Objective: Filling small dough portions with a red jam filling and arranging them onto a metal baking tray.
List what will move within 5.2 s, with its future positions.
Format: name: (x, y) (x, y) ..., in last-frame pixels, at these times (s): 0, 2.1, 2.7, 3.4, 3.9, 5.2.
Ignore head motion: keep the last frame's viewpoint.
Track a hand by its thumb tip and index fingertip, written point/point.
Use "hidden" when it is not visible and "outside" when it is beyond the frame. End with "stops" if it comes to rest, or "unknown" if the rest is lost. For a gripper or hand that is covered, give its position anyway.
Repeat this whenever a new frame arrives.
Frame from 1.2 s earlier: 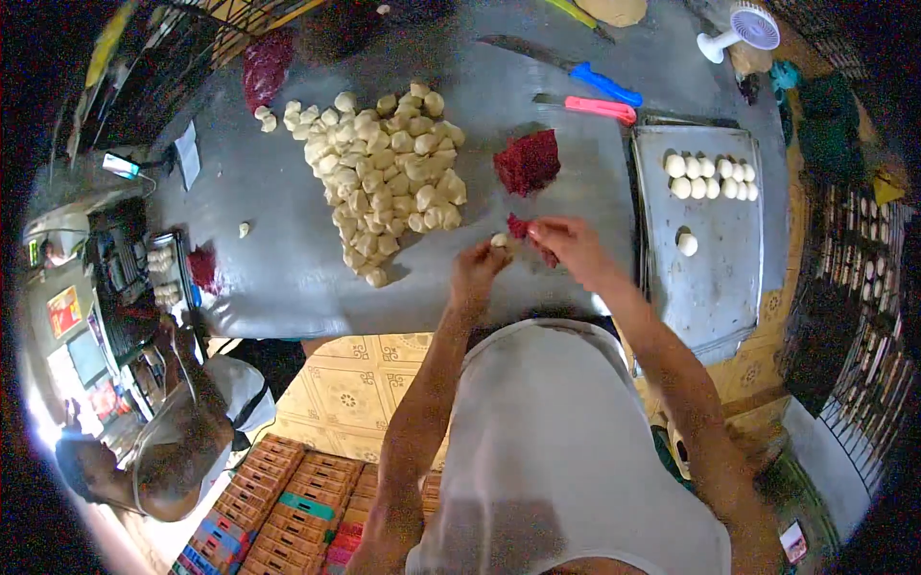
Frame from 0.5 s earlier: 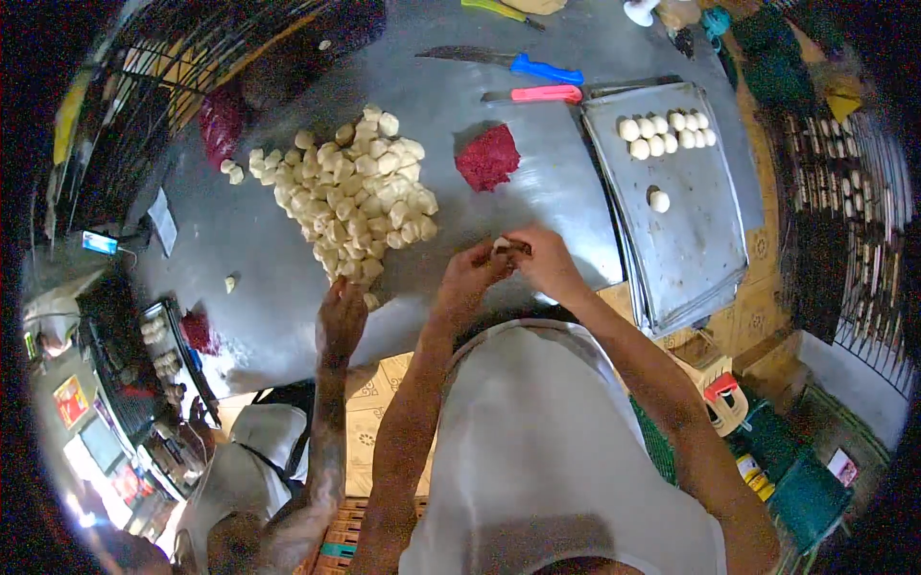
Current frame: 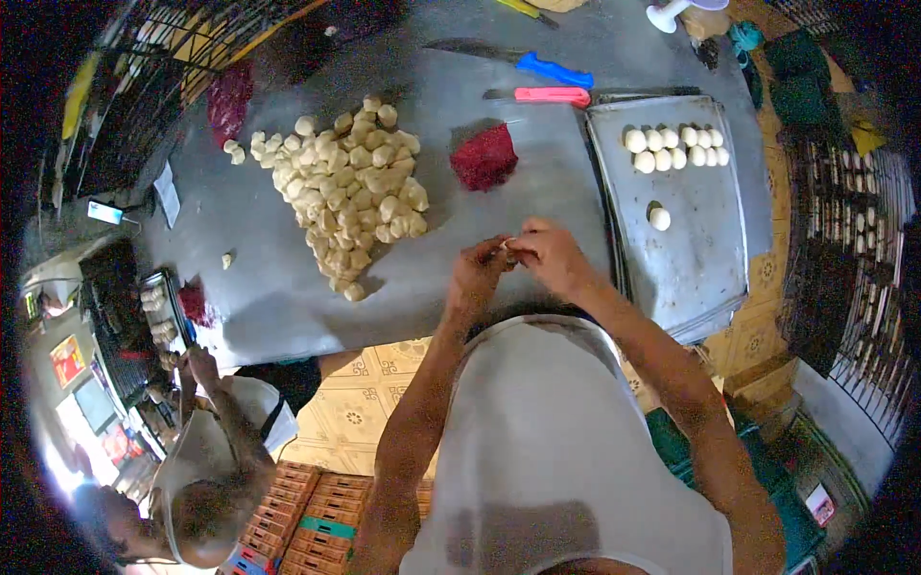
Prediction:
small dough ball: (508, 250) (662, 239) stops
small dough ball: hidden (354, 293) (456, 300) (475, 236) (498, 251) (517, 248)
left hand: (509, 251)/(512, 243) (363, 297)/(357, 289) (463, 307)/(457, 287) (472, 233)/(478, 225) (495, 258)/(498, 246) (512, 258)/(502, 227)
right hand: (521, 254)/(510, 241) (589, 249)/(593, 232) (495, 178)/(495, 168) (512, 260)/(496, 230) (506, 258)/(503, 242) (522, 247)/(526, 240)

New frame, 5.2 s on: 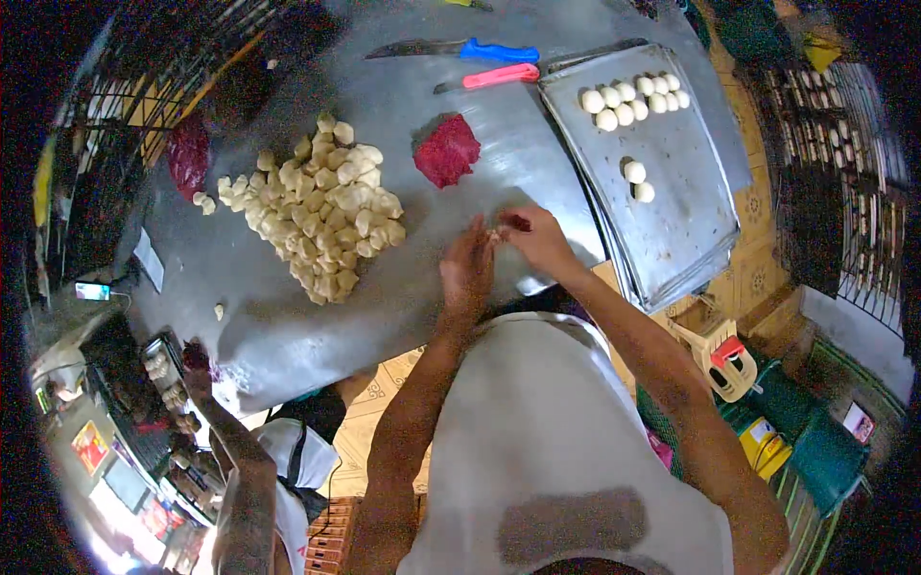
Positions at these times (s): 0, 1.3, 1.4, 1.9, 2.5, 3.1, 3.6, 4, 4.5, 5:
small dough ball: (497, 234) (648, 167) stops
small dough ball: hidden (457, 257) (471, 273) (458, 251) (478, 227) (485, 238) (504, 247) (489, 230) (618, 193) (663, 193)
left hand: (495, 246)/(478, 217) (450, 258)/(446, 240) (475, 279)/(469, 255) (461, 253)/(462, 251) (480, 237)/(484, 228) (481, 245)/(478, 232) (510, 258)/(507, 233) (490, 244)/(479, 225) (528, 228)/(522, 214) (393, 238)/(387, 229)
right hand: (502, 233)/(506, 225) (506, 201)/(502, 185) (481, 182)/(475, 167) (473, 206)/(474, 206) (489, 230)/(484, 213) (495, 240)/(486, 231) (505, 245)/(504, 242) (495, 231)/(499, 224) (618, 198)/(619, 187) (648, 184)/(656, 168)

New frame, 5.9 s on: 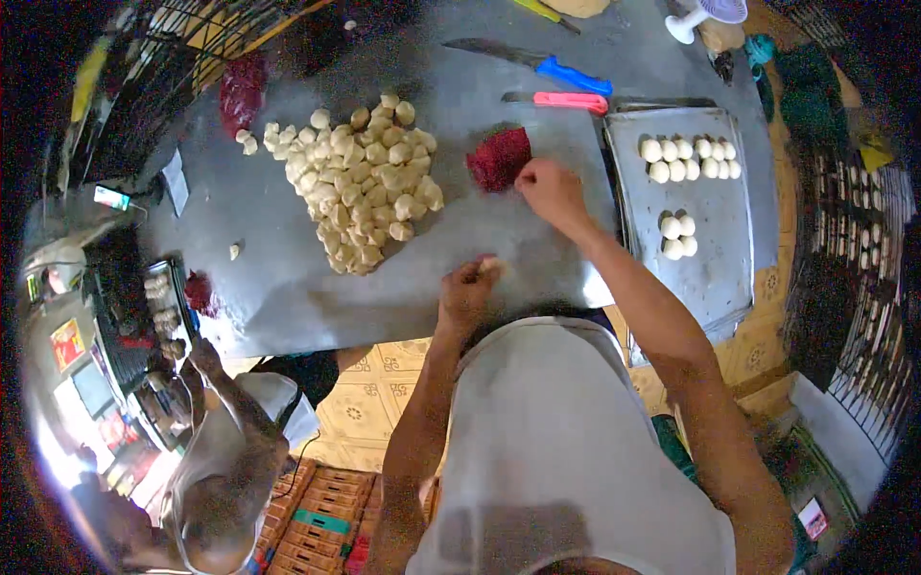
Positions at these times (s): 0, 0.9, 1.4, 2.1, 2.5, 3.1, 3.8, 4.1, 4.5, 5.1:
small dough ball: (488, 267) (514, 253) (525, 254) (535, 257) (544, 256) (703, 229) stops
small dough ball: hidden hidden hidden hidden hidden hidden (463, 259) (492, 286) (502, 243) (515, 247)
left hand: (497, 275)/(496, 264) (515, 253)/(525, 249) (521, 256)/(527, 245) (533, 278)/(534, 255) (532, 254)/(524, 233) (529, 262)/(527, 253) (470, 268)/(464, 248) (498, 291)/(497, 280) (507, 252)/(506, 243) (520, 252)/(527, 248)
right hand: (519, 185)/(525, 179) (525, 254)/(521, 238) (535, 260)/(524, 242) (533, 260)/(533, 253) (553, 260)/(551, 247) (697, 227)/(701, 215) (552, 191)/(550, 176) (536, 171)/(532, 152) (531, 212)/(524, 207) (527, 258)/(526, 242)

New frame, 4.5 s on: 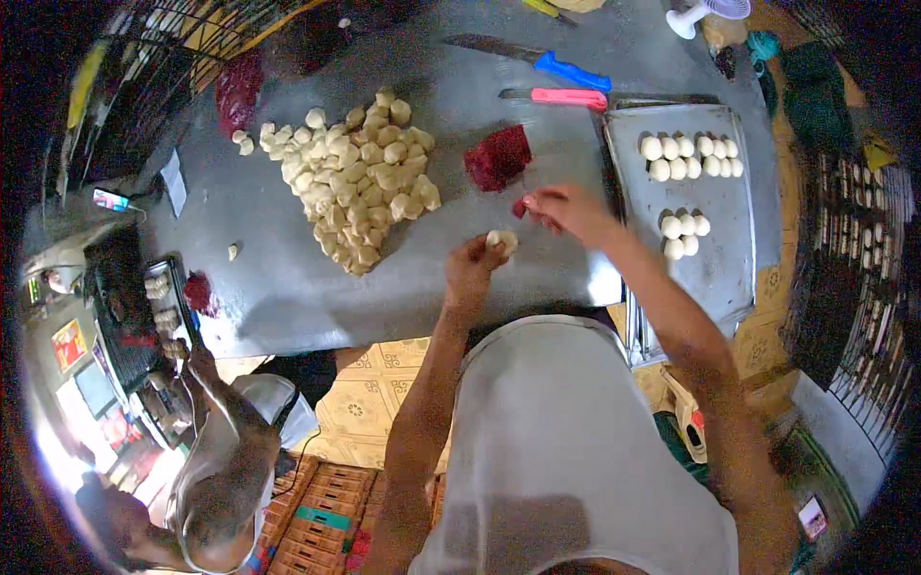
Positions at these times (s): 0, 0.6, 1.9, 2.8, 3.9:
small dough ball: (501, 241) (513, 246) (522, 250) hidden (690, 255)
left hand: (505, 252)/(504, 242) (518, 252)/(525, 247) (525, 268)/(532, 237) (674, 256)/(691, 212) (562, 219)/(560, 199)
right hand: (529, 211)/(522, 205) (525, 257)/(524, 241) (533, 252)/(534, 248) (698, 237)/(705, 215) (694, 69)/(707, 55)

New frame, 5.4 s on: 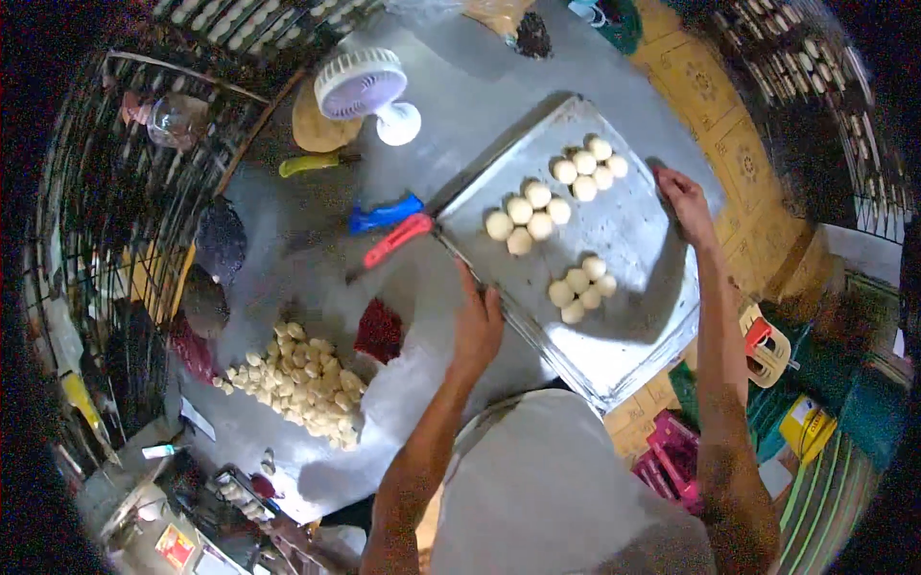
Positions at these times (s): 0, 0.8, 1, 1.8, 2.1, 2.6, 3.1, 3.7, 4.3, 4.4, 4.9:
small dough ball: hidden hidden hidden (423, 455) (426, 432) (405, 413) (425, 421) (440, 421) (450, 425) (450, 424) (445, 417)
metal baking tray: (576, 252) (589, 275) stops
left hand: (495, 293)/(464, 267) (382, 369)/(365, 359) (312, 397)/(309, 389) (436, 440)/(430, 427) (439, 417)/(441, 410) (412, 399)/(419, 386) (438, 406)/(440, 392) (455, 406)/(456, 390) (460, 409)/(460, 400) (456, 410)/(457, 400) (461, 412)/(441, 393)
right hand: (660, 177)/(655, 174) (642, 278)/(648, 255) (512, 376)/(506, 363) (405, 342)/(397, 337) (411, 352)/(413, 346) (443, 415)/(422, 399) (442, 405)/(431, 393) (455, 405)/(445, 397) (462, 413)/(457, 404) (464, 410)/(464, 402) (462, 401)/(461, 390)

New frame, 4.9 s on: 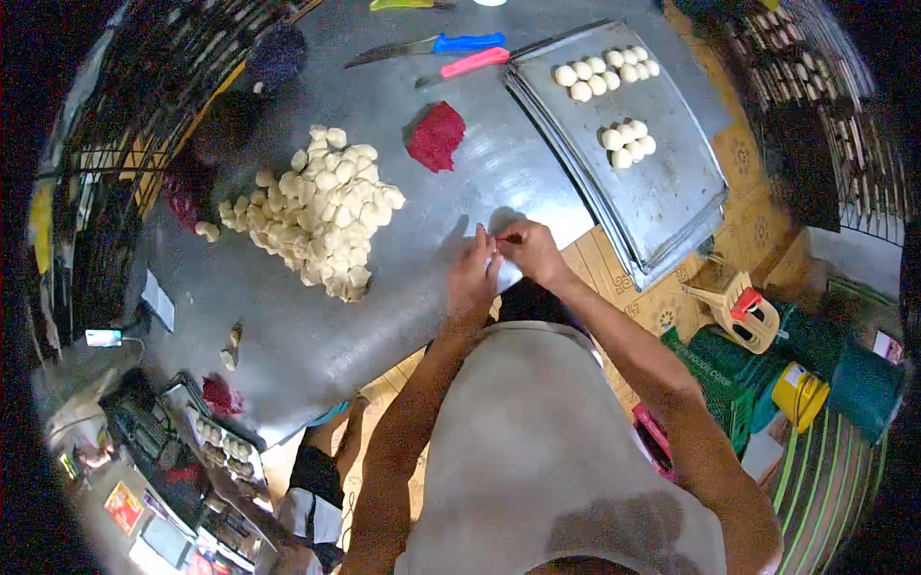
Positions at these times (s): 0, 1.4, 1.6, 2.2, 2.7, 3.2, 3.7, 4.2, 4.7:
small dough ball: (492, 244) (656, 123) stops
small dough ball: hidden (392, 260) (455, 288) (461, 259) (450, 231) (475, 229) (499, 243) (496, 237) (529, 225)
left hand: (501, 258)/(485, 228) (397, 270)/(386, 263) (459, 289)/(449, 278) (460, 260)/(462, 256) (444, 232)/(454, 229) (481, 242)/(481, 233) (498, 248)/(495, 245) (501, 255)/(492, 227) (515, 223)/(510, 211)
right hand: (502, 248)/(501, 237) (508, 204)/(502, 191) (461, 178)/(452, 163) (444, 191)/(449, 193) (479, 238)/(467, 221) (485, 237)/(476, 225) (505, 243)/(496, 237) (499, 239)/(494, 231) (535, 224)/(532, 221)

